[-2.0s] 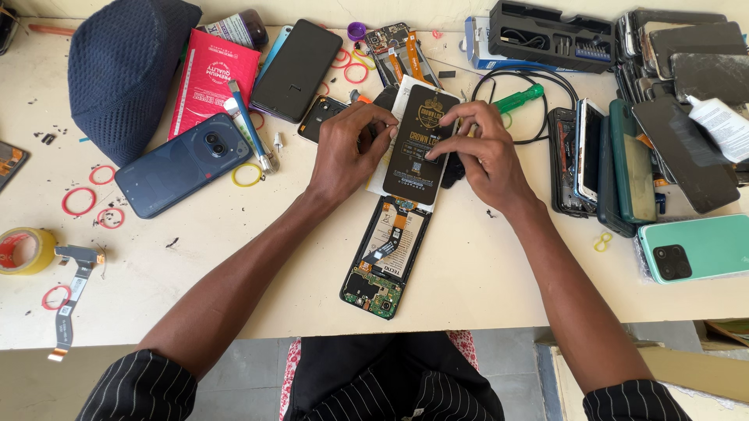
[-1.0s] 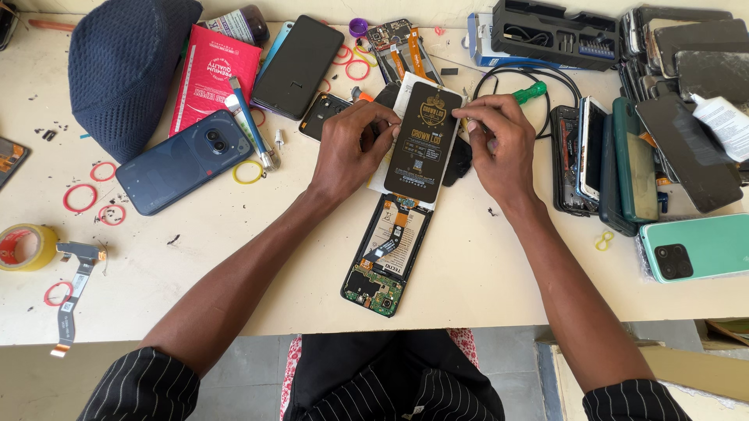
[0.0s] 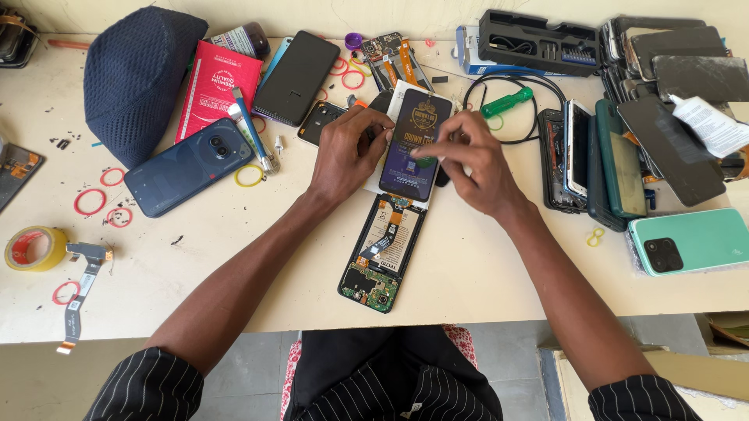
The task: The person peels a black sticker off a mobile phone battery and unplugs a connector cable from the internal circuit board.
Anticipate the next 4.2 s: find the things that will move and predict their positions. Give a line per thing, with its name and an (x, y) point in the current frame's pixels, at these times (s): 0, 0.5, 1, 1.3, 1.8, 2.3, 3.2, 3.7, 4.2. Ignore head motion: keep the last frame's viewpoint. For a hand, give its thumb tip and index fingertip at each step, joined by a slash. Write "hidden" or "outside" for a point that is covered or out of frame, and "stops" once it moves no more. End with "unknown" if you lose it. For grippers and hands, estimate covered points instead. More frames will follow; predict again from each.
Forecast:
right hand: (450, 158)/(419, 156) (476, 124)/(457, 113) (462, 129)/(456, 110) (464, 130)/(460, 110) (462, 130)/(455, 115) (448, 159)/(422, 170) (469, 139)/(445, 129) (439, 166)/(412, 186) (460, 130)/(456, 107)

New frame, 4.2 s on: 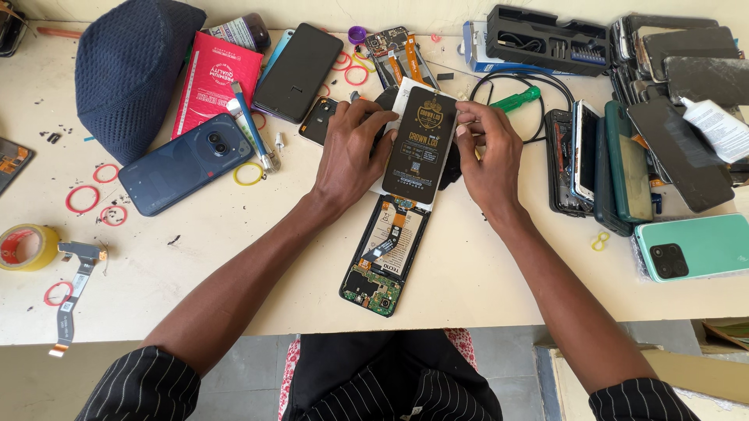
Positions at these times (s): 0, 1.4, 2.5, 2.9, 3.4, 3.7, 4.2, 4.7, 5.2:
left hand: (391, 135)/(394, 116) (389, 139)/(398, 121) (388, 136)/(393, 119) (374, 127)/(370, 109) (380, 128)/(377, 112) (387, 132)/(395, 120) stops
right hand: (462, 128)/(459, 104) (473, 122)/(458, 96) (468, 127)/(457, 96) (467, 128)/(456, 96) (467, 129)/(456, 98) (478, 126)/(464, 93) (475, 126)/(458, 98) (455, 159)/(427, 177) (477, 138)/(447, 128)

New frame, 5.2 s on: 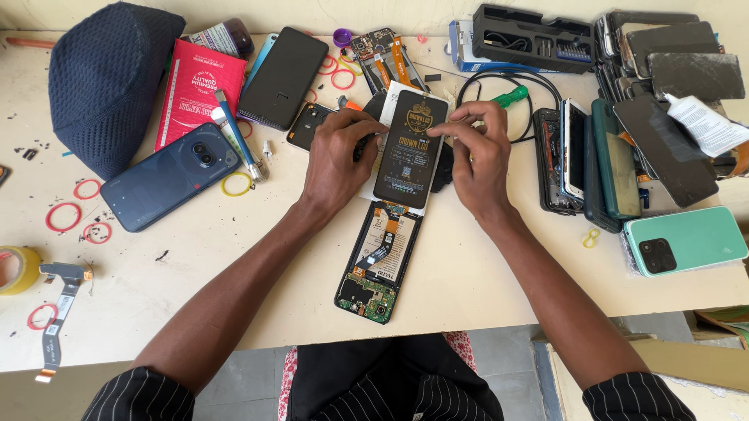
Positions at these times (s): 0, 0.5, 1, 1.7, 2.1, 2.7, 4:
left hand: (374, 142)/(384, 129) (374, 141)/(384, 129) (357, 147)/(384, 136) (367, 154)/(390, 154) (368, 154)/(391, 153) (364, 158)/(398, 146) (364, 155)/(394, 153)
right hand: (463, 140)/(432, 131) (450, 153)/(407, 143) (466, 145)/(435, 146) (461, 145)/(436, 147) (459, 145)/(434, 147) (459, 145)/(426, 139) (455, 148)/(425, 151)

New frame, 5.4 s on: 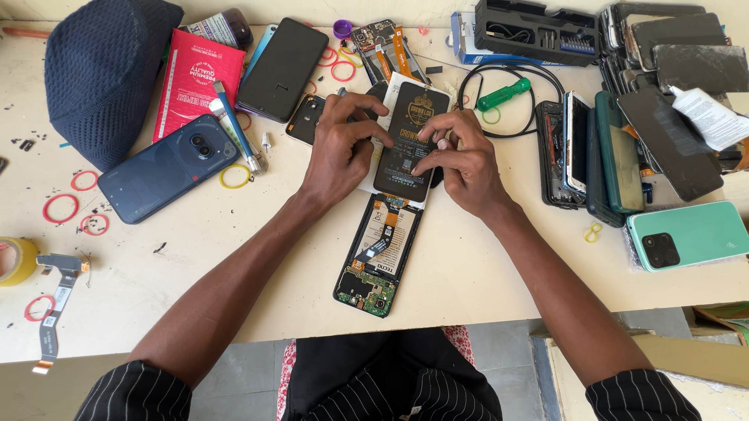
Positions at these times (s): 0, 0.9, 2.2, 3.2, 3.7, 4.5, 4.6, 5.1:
right hand: (442, 145)/(416, 169) (462, 110)/(440, 104) (469, 113)/(437, 118) (457, 124)/(428, 133) (445, 111)/(438, 96) (482, 104)/(448, 111) (482, 101)/(450, 103) (483, 103)/(448, 113)

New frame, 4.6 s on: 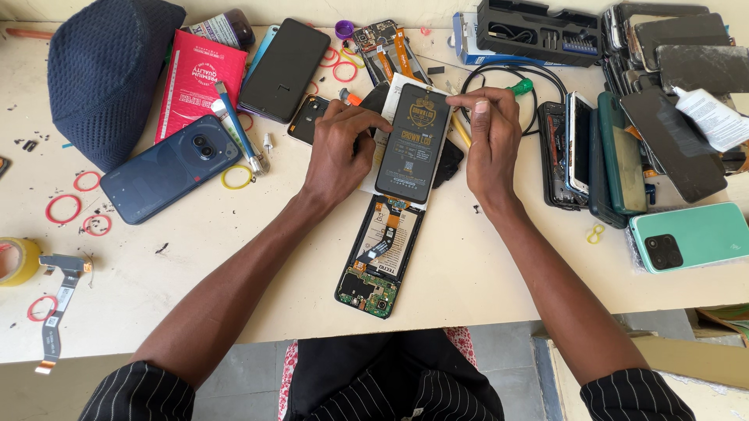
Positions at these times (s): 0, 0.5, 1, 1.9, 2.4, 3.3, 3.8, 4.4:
right hand: (483, 101)/(452, 102) (485, 103)/(450, 113) (480, 103)/(451, 103) (484, 108)/(444, 119) (446, 175)/(413, 179) (485, 137)/(438, 146) (485, 125)/(439, 138) (442, 114)/(438, 98)

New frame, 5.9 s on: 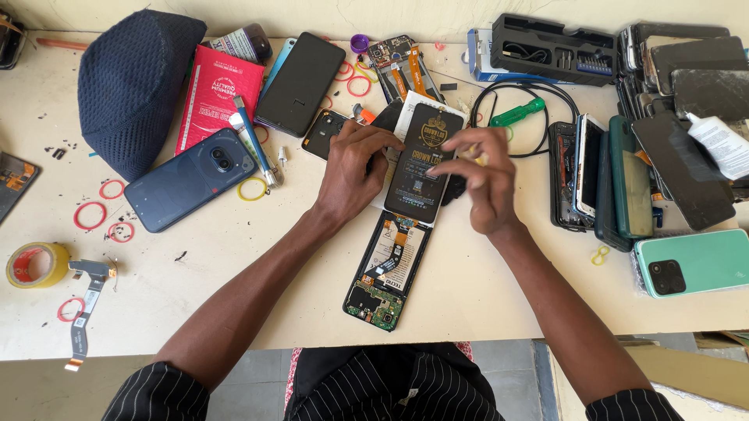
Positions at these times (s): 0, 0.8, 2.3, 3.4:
right hand: (475, 173)/(433, 170) (439, 149)/(435, 115) (480, 152)/(443, 162) (436, 163)/(427, 157)

